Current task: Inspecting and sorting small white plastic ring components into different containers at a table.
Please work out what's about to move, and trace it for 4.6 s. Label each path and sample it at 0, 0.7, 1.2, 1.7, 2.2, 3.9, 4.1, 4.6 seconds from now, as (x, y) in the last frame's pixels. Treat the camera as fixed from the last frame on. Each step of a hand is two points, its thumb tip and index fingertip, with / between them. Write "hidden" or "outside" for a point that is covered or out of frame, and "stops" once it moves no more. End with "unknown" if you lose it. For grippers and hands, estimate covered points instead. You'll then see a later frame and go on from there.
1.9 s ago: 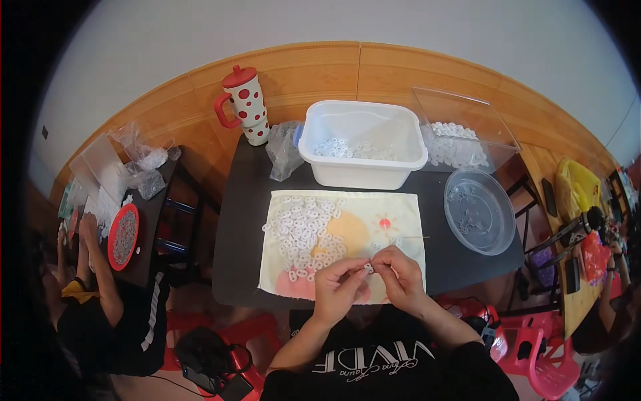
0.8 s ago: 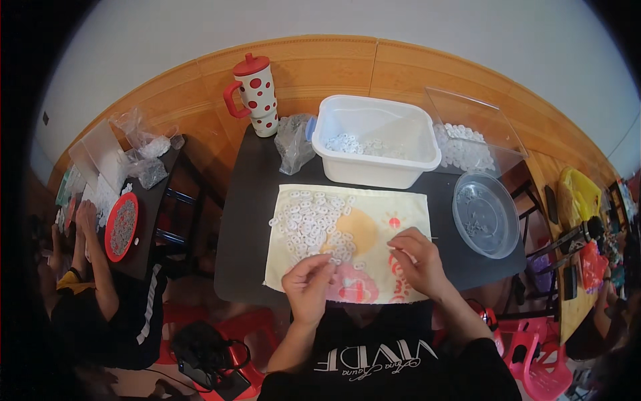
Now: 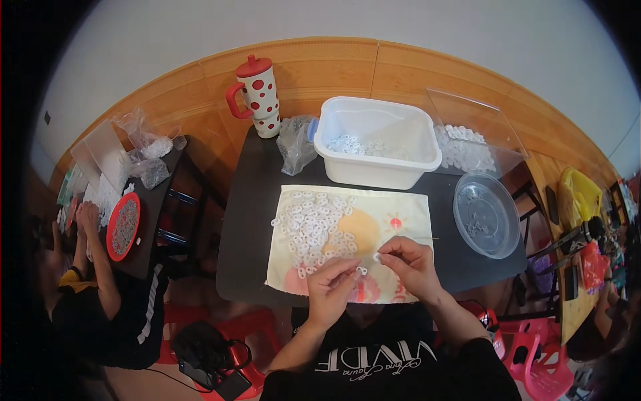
small white plastic ring: (377, 257) (371, 262) (368, 268) (365, 271) hidden (369, 270) stops
right hand: (380, 259)/(379, 256) (376, 265)/(375, 260) (375, 271)/(372, 266) stops

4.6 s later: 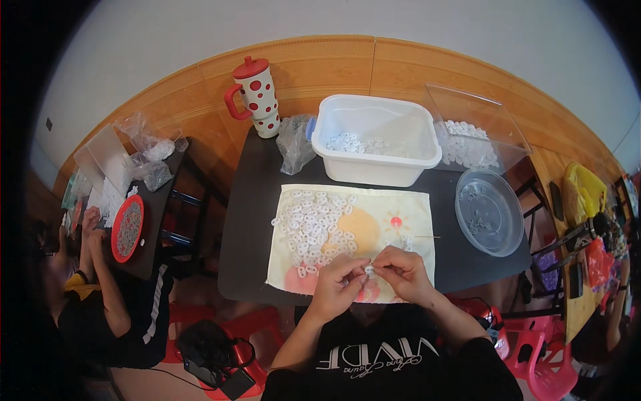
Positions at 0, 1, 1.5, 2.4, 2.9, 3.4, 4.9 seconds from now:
left hand: (362, 277)/(369, 259) (361, 279)/(368, 264) (360, 276)/(365, 261) (358, 275)/(363, 262) (359, 273)/(364, 261) (357, 275)/(365, 262) (355, 287)/(363, 278)
right hand: (376, 271)/(375, 268) (375, 274)/(374, 274) (374, 272)/(372, 269) (373, 274)/(370, 269) (373, 273)/(371, 268) (377, 272)/(374, 269) (372, 295)/(373, 287)

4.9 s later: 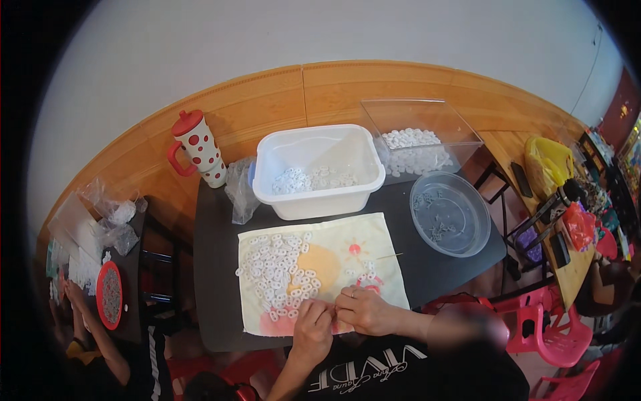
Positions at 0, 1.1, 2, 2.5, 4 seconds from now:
left hand: (329, 319)/(334, 311) (330, 319)/(333, 312) (332, 311)/(329, 296) (338, 313)/(325, 294) (339, 308)/(338, 299)
right hand: (348, 324)/(346, 317) (350, 323)/(344, 311) (339, 303)/(340, 306) (371, 266)/(371, 269) (361, 292)/(355, 288)

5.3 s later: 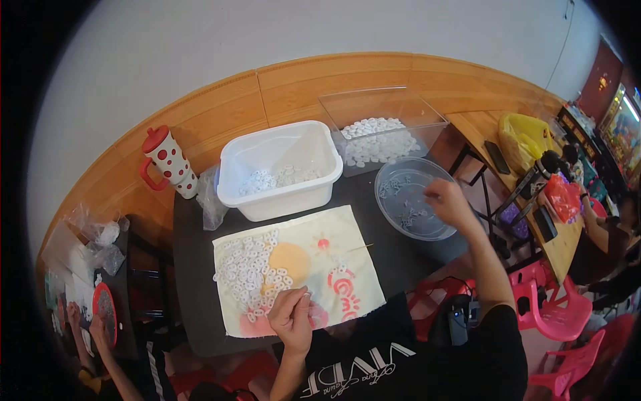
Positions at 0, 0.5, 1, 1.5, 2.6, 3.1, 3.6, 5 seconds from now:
small metal pin: hidden hidden (378, 246) (316, 289) stops
right hand: (430, 200)/(426, 194) (438, 213)/(435, 211) (384, 244)/(383, 244) (324, 286)/(321, 285) (322, 289)/(319, 287) stops

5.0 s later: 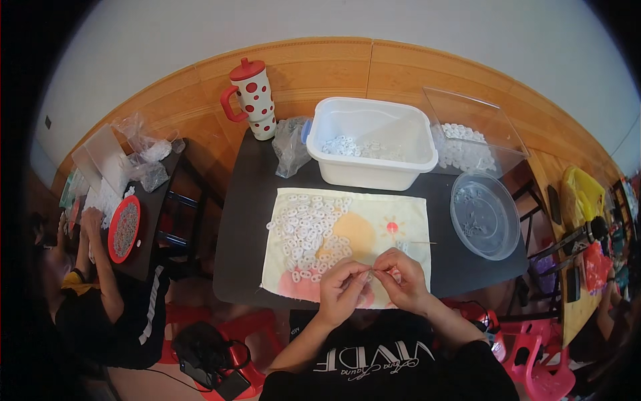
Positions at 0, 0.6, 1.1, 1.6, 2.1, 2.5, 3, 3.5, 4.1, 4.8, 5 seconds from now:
small white plastic piece: (368, 277) hidden hidden (367, 274) (370, 276) (370, 276) (368, 276) (366, 271) (349, 260) (353, 262) (357, 263)
left hand: (364, 274)/(368, 269) (366, 273)/(370, 272) (364, 273)/(367, 269) (362, 275)/(367, 270) (363, 275)/(369, 266) (363, 274)/(368, 266) (363, 276)/(366, 266) (360, 273)/(361, 266) (342, 263)/(344, 256) (346, 267)/(349, 261) (349, 267)/(351, 261)
right hand: (376, 273)/(379, 270) (379, 275)/(384, 269) (484, 215)/(487, 206) (374, 268)/(374, 264) (376, 272)/(375, 270) (377, 271)/(377, 270) (372, 272)/(375, 271) (372, 279)/(370, 277) (389, 264)/(387, 260) (379, 276)/(377, 272) (386, 276)/(384, 273)

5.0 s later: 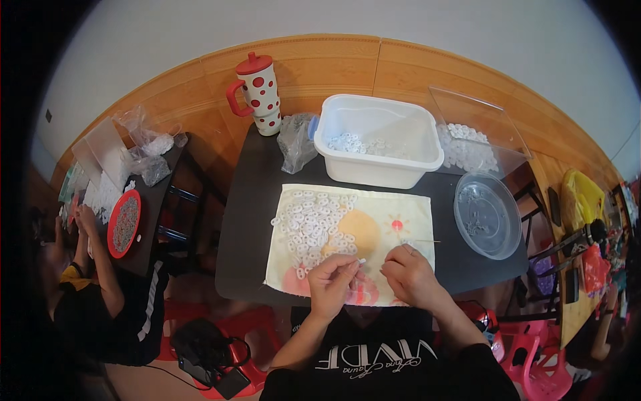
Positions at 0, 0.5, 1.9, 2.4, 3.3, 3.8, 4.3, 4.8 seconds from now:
small white plastic piece: (362, 261) (372, 271) (371, 273) (374, 270) hidden hidden hidden hidden
small white plastic ring: hidden (385, 255) (371, 269) (377, 268) hidden hidden hidden hidden
left hand: (354, 264)/(356, 259) (364, 272)/(366, 255) (367, 278)/(371, 261) (368, 275)/(372, 263) (363, 278)/(369, 274) (362, 286)/(370, 276) (363, 285)/(367, 279) (362, 281)/(368, 265)
right hand: (390, 273)/(388, 270) (390, 262)/(388, 257) (379, 271)/(375, 267) (378, 276)/(374, 266) (380, 278)/(376, 277) (383, 284)/(376, 279) (383, 284)/(377, 281) (381, 279)/(372, 274)

